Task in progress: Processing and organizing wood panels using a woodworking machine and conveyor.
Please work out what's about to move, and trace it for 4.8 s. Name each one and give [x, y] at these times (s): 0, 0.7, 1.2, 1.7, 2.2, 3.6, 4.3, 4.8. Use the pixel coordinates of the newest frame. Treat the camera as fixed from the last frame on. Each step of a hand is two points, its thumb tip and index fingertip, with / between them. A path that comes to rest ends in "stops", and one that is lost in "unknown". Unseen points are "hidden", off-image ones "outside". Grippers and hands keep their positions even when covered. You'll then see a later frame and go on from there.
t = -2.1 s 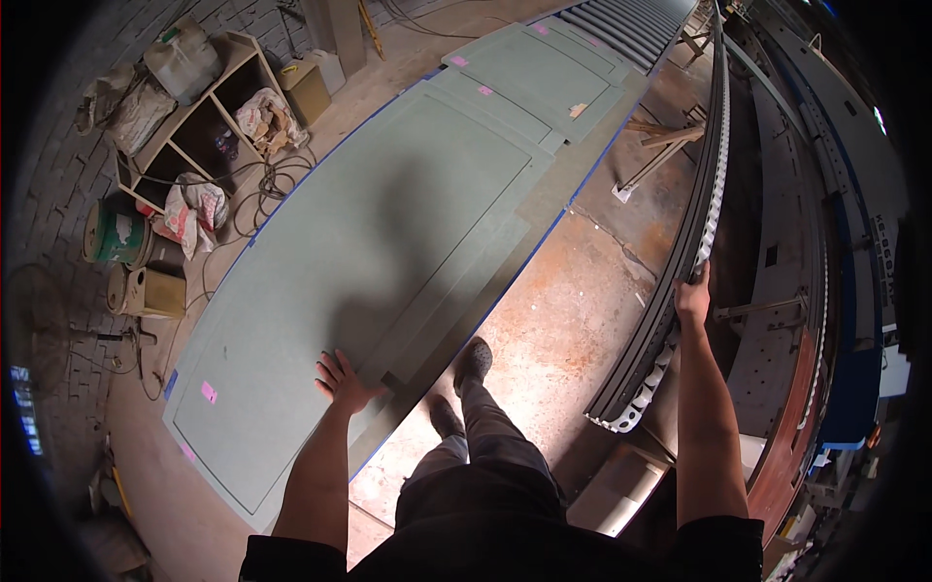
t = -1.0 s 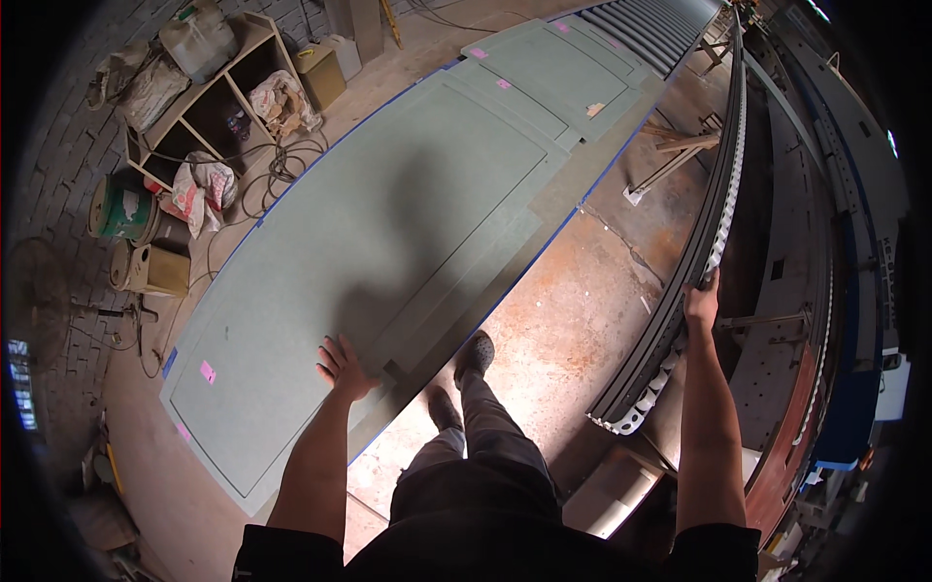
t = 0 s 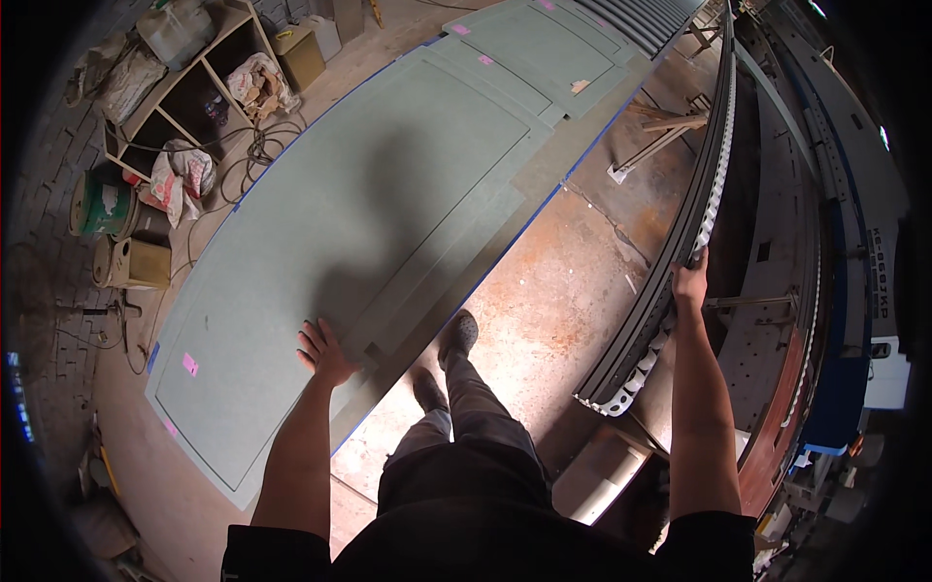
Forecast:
right hand: [675, 265]/[707, 248] [675, 266]/[707, 251] [679, 264]/[710, 248] [676, 264]/[709, 248] [679, 269]/[710, 253] [672, 269]/[710, 258] [674, 267]/[708, 257] [664, 265]/[694, 265]

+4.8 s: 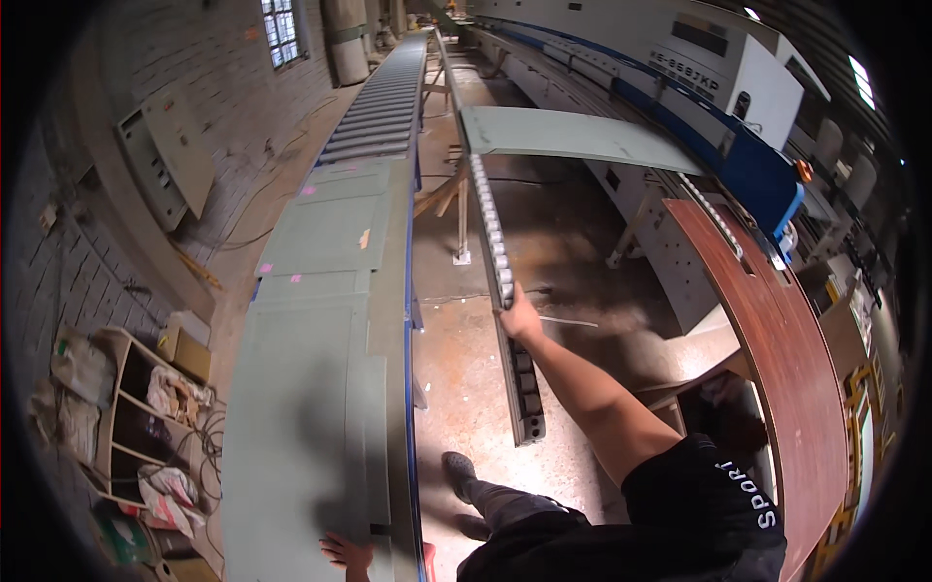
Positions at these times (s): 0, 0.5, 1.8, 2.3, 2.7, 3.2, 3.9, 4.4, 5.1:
pale green grooved door panel with pink labels: [582, 137] [582, 137] [582, 137] [582, 137] [686, 225] [686, 267] [744, 282] [755, 316] [745, 339]
left hand: [376, 543]/[323, 532] [434, 554]/[417, 542] [641, 361]/[633, 348] [654, 262]/[652, 276] [662, 251]/[659, 267] [667, 293]/[662, 299] [668, 375]/[659, 381] [659, 406]/[657, 387] [722, 269]/[713, 258]
right hand: [494, 309]/[519, 282] [639, 531]/[639, 535] [688, 401]/[683, 401] [703, 334]/[696, 335] [719, 320]/[712, 320] [757, 321]/[754, 320] [772, 375]/[756, 378] [772, 426]/[760, 423] [827, 364]/[843, 342]

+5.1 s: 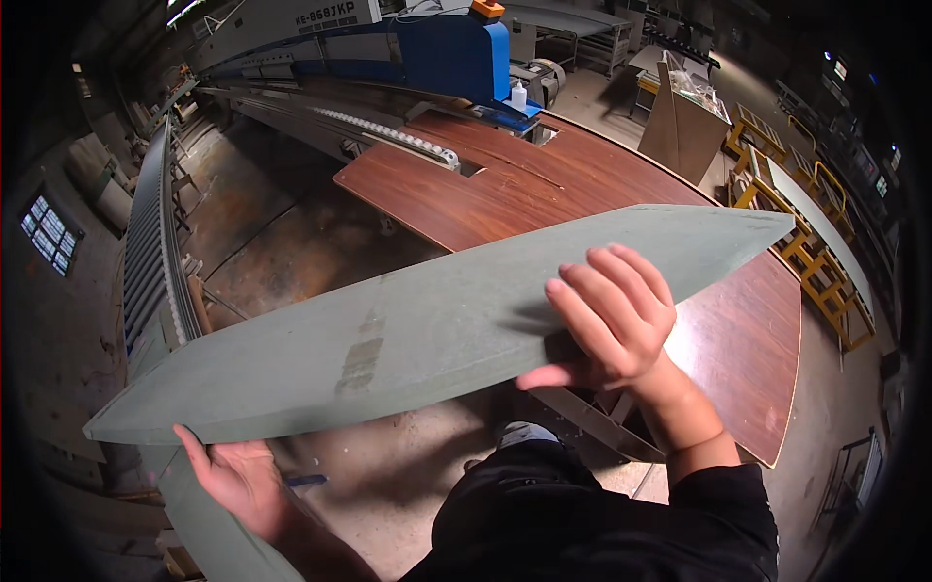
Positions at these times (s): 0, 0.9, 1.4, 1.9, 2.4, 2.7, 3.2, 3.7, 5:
pale green grooved door panel with pink labels: [415, 335] [354, 155] [324, 223] [349, 239] [377, 245] [410, 244] [468, 288] [581, 271] [719, 251]
left hand: [180, 423]/[195, 388] [323, 306]/[344, 284] [326, 360]/[346, 339] [328, 378]/[348, 366] [324, 388]/[346, 373] [320, 381]/[346, 363] [316, 380]/[338, 376] [334, 389]/[323, 385] [682, 342]/[693, 322]
right hand: [522, 373]/[565, 290] [436, 35]/[478, 32] [432, 91]/[468, 94] [445, 159]/[469, 167] [448, 188]/[470, 196] [454, 187]/[467, 191] [628, 268]/[638, 268] [702, 339]/[701, 346] [700, 341]/[700, 340]

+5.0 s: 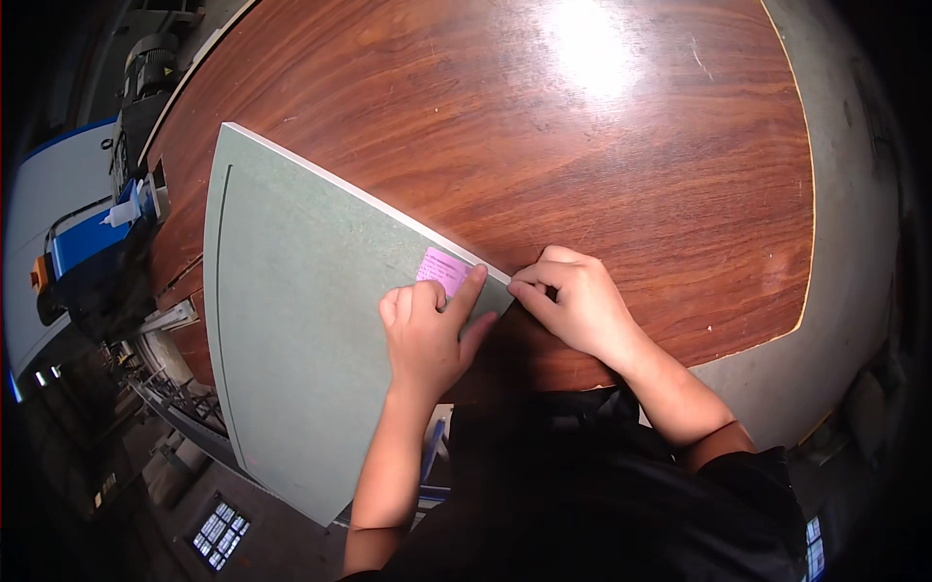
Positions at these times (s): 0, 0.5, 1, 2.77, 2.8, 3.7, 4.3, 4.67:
pale green grooved door panel with pink labels: [303, 335] [296, 346] [286, 324] [329, 330] [330, 329] [326, 331] [305, 360] [307, 363]
left hand: [487, 317]/[480, 272] [251, 149]/[230, 143] [241, 121]/[249, 119] [223, 122]/[230, 120] [224, 122]/[231, 119] [224, 118]/[229, 115] [337, 309]/[319, 290] [420, 448]/[414, 448]
right hand: [521, 290]/[522, 282] [523, 287]/[532, 285] [536, 293]/[543, 286] [541, 295]/[512, 280] [542, 294]/[513, 280] [540, 294]/[531, 283] [541, 283]/[540, 277] [535, 284]/[517, 269]

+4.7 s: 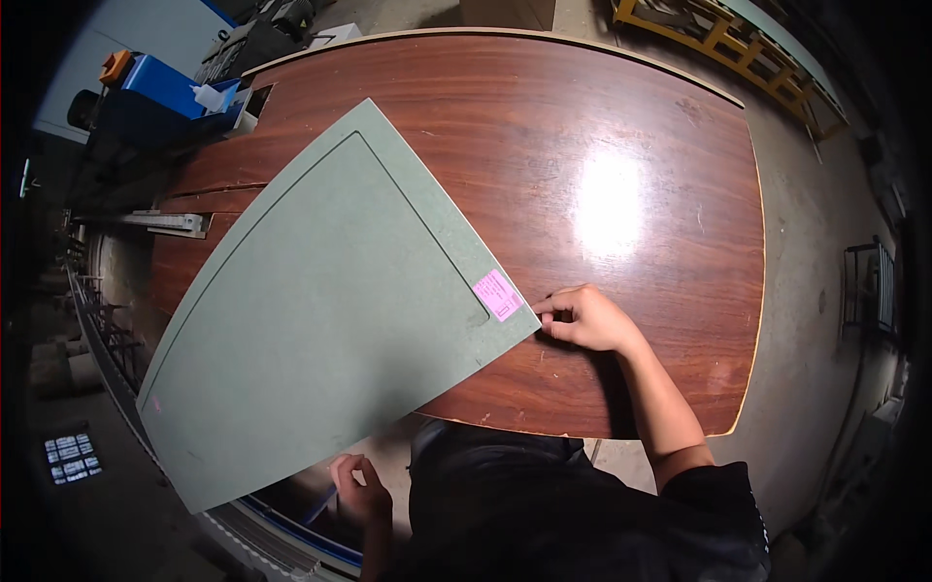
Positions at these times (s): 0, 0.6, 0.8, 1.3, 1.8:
pale green grooved door panel with pink labels: [323, 317] [297, 331] [295, 333] [270, 352] [271, 354]
left hand: [364, 459]/[359, 457] [305, 447]/[319, 424] [305, 448]/[319, 426] [309, 447]/[326, 426] [314, 445]/[329, 426]
right hand: [547, 328]/[536, 315] [489, 249]/[490, 263] [490, 254]/[498, 263] [497, 235]/[495, 259] [500, 247]/[523, 237]

